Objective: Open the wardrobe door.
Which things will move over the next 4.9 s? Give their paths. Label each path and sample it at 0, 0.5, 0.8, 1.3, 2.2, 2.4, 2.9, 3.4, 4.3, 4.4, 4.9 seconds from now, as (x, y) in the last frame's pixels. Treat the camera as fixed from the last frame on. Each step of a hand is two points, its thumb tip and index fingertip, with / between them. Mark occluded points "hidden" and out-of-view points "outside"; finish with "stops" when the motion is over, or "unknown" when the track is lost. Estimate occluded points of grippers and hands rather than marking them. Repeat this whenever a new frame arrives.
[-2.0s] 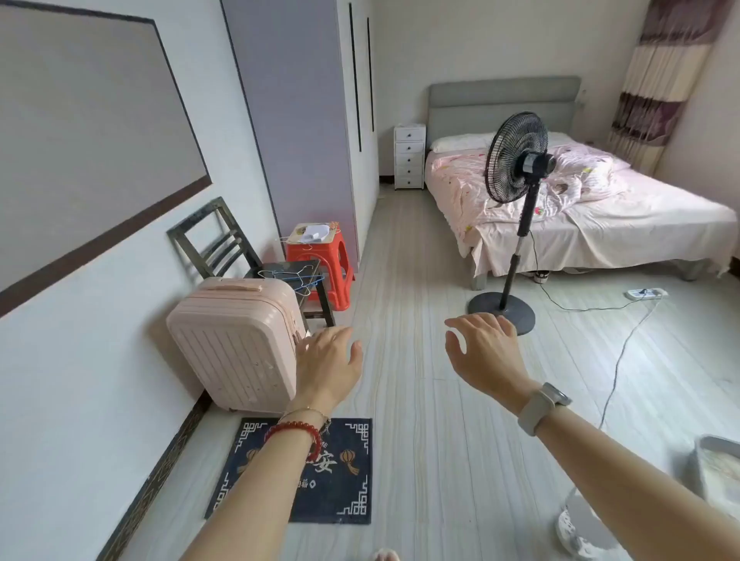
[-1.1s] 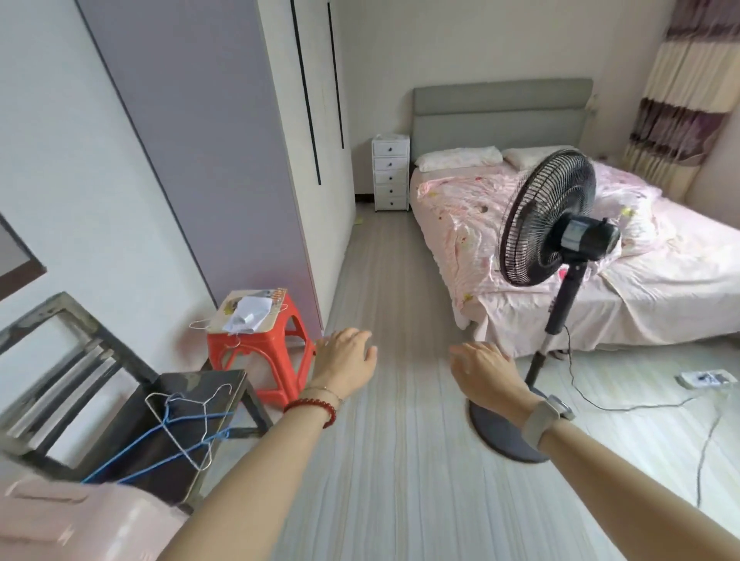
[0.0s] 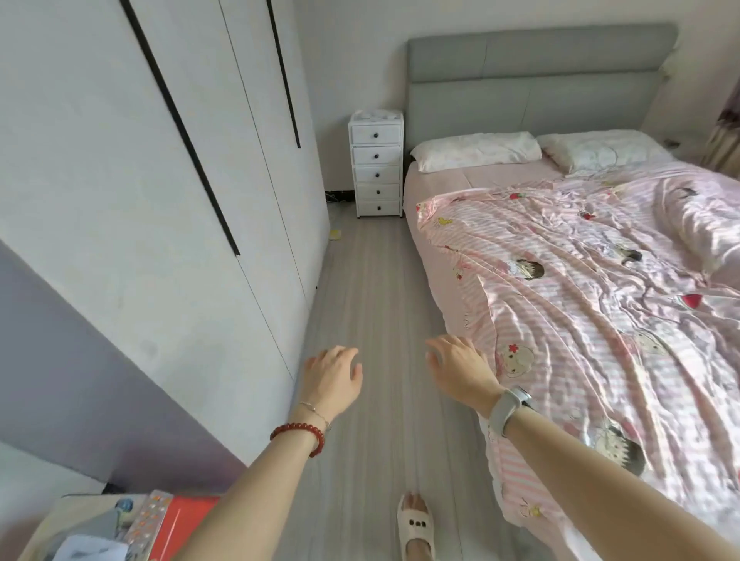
wardrobe door with long black handle: (133, 220) (133, 220) (133, 220) (133, 220) (59, 78) (171, 82) (262, 101) (242, 68) (242, 68) (242, 68) hidden
plain wardrobe door with lilac inside: (229, 162) (229, 162) (229, 162) (229, 162) (229, 162) (229, 162) (229, 162) (229, 162) (184, 22) (209, 44) (297, 54)
left hand: (358, 359)/(356, 344) (318, 236)/(316, 235) (285, 172)/(283, 171) (199, 71)/(192, 64) (194, 86)/(199, 95) (254, 92)/(271, 95) (340, 135)/(333, 137) (303, 166)/(284, 161) (218, 53)/(194, 26) (254, 52)/(216, 31) (364, 31)/(359, 9)
right hand: (435, 350)/(435, 360) (370, 234)/(368, 238) (323, 180)/(320, 183) (220, 92)/(203, 72) (241, 114)/(219, 114) (280, 120)/(251, 137) (350, 209)/(314, 195) (288, 195)/(272, 207) (224, 83)/(212, 44) (254, 83)/(237, 61) (360, 63)/(351, 58)

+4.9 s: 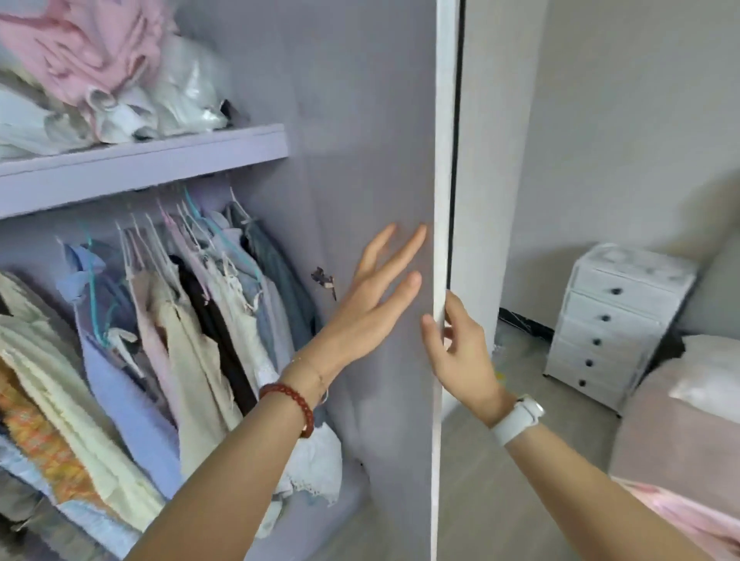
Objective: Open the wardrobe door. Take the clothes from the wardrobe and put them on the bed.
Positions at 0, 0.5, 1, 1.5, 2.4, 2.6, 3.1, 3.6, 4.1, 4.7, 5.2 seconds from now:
plain wardrobe door with lilac inside: (382, 231) (401, 216) (419, 243) stops
frayed denim jacket on a hanger: (289, 295) (289, 295) (289, 295) (288, 299) (304, 332) (333, 366) outside outside hidden hidden hidden
left hand: (420, 271)/(425, 225) (464, 251)/(476, 201) (238, 319)/(240, 304) (229, 247)/(226, 233) (260, 264)/(268, 244) (316, 297)/(329, 277) (455, 558)/(465, 553) outside unknown
right hand: (425, 310)/(414, 291) (497, 282)/(500, 249) (309, 309)/(309, 289) (258, 231)/(264, 226) (320, 299)/(335, 317) (363, 345)/(375, 359) outside unknown

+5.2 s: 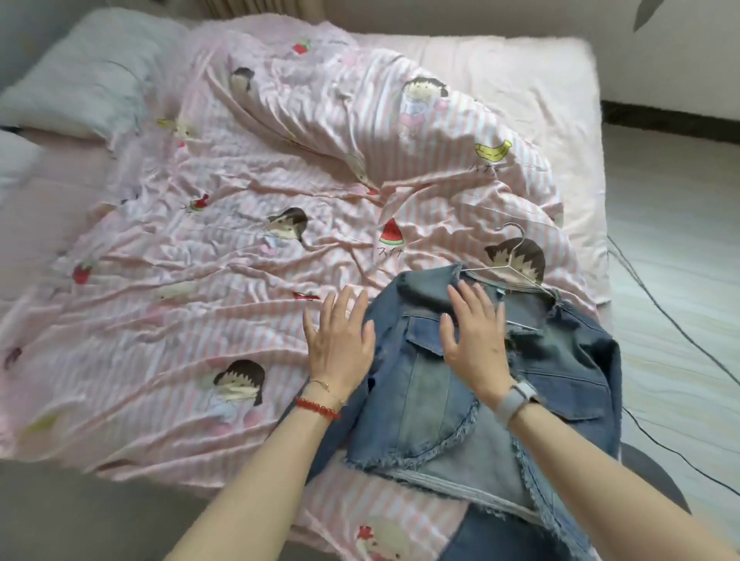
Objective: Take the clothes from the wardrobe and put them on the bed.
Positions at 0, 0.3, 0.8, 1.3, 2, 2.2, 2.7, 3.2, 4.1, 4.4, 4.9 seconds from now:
grey lettered sweater on a purple hanger: hidden hidden hidden hidden hidden hidden hidden outside (108, 426) (245, 318) (283, 339)
left hand: (368, 320)/(362, 298) outside/(2, 551) unknown
right hand: (444, 316)/(448, 291) (114, 540)/(135, 479) unknown

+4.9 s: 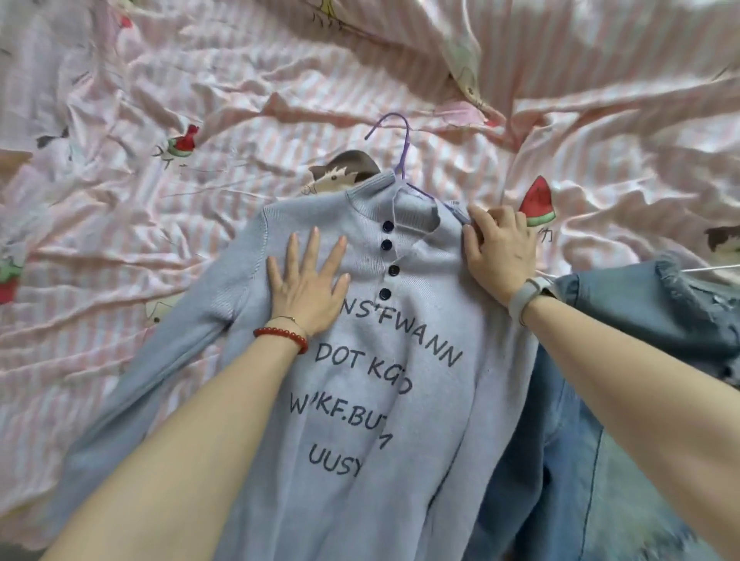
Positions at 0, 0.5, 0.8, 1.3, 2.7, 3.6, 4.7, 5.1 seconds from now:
grey lettered sweater on a purple hanger: (364, 370) (396, 355) stops
left hand: (345, 270)/(339, 231) outside unknown
right hand: (470, 226)/(473, 212) outside/(158, 475) unknown

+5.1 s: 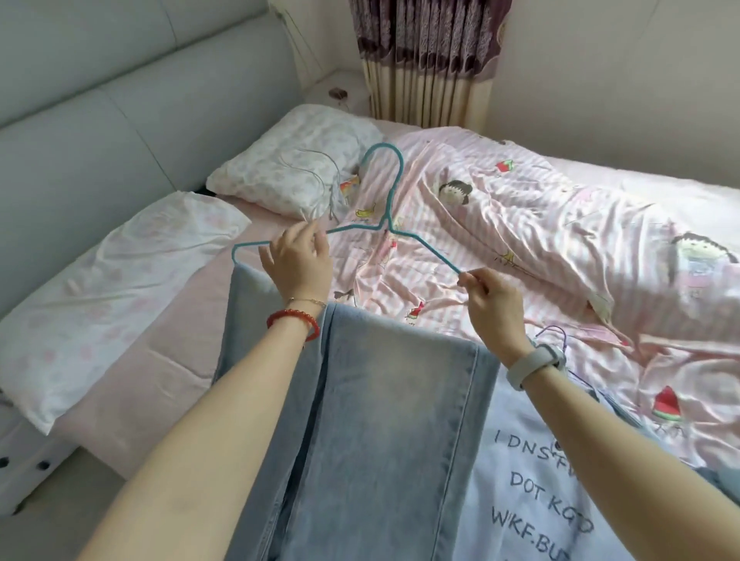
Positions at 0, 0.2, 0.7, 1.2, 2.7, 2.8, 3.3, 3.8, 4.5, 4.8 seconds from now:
light blue jeans on a teal hanger: (347, 428) (361, 425) (351, 434) (344, 453) stops
left hand: (324, 233)/(315, 221) (373, 322)/(361, 299) (380, 364)/(367, 338) (277, 551)/(255, 512) unknown
right hand: (466, 274)/(460, 282) (457, 297)/(456, 302) (445, 326)/(447, 318) (325, 504)/(324, 472) unknown

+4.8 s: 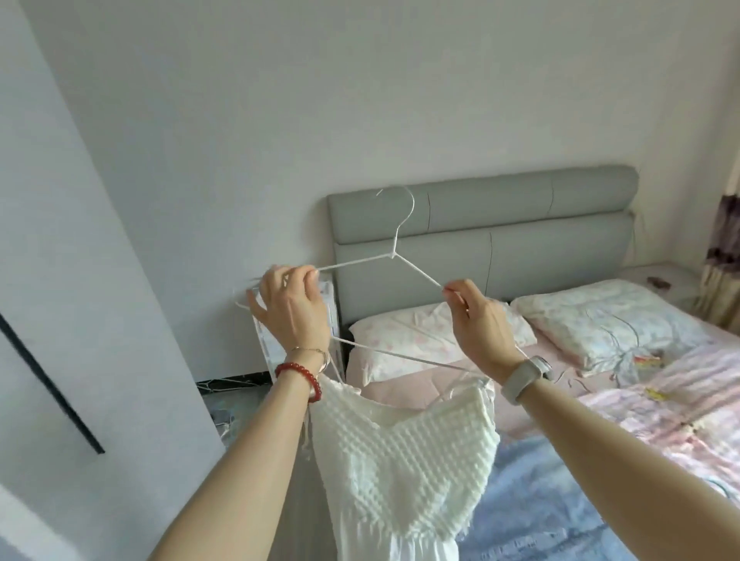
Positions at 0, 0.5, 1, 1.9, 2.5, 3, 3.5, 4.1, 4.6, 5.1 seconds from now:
white strappy dress on a hanger: (402, 497) (428, 349) (496, 384) (476, 404) (476, 404) (476, 404) hidden hidden hidden hidden
left hand: (310, 275)/(311, 271) (445, 212)/(430, 180) (554, 344)/(548, 326) (537, 396)/(536, 386) (428, 497)/(424, 475) outside unknown
right hand: (449, 287)/(445, 288) (569, 197)/(560, 198) (662, 330)/(659, 328) (625, 409)/(629, 401) (467, 469)/(463, 462) outside unknown

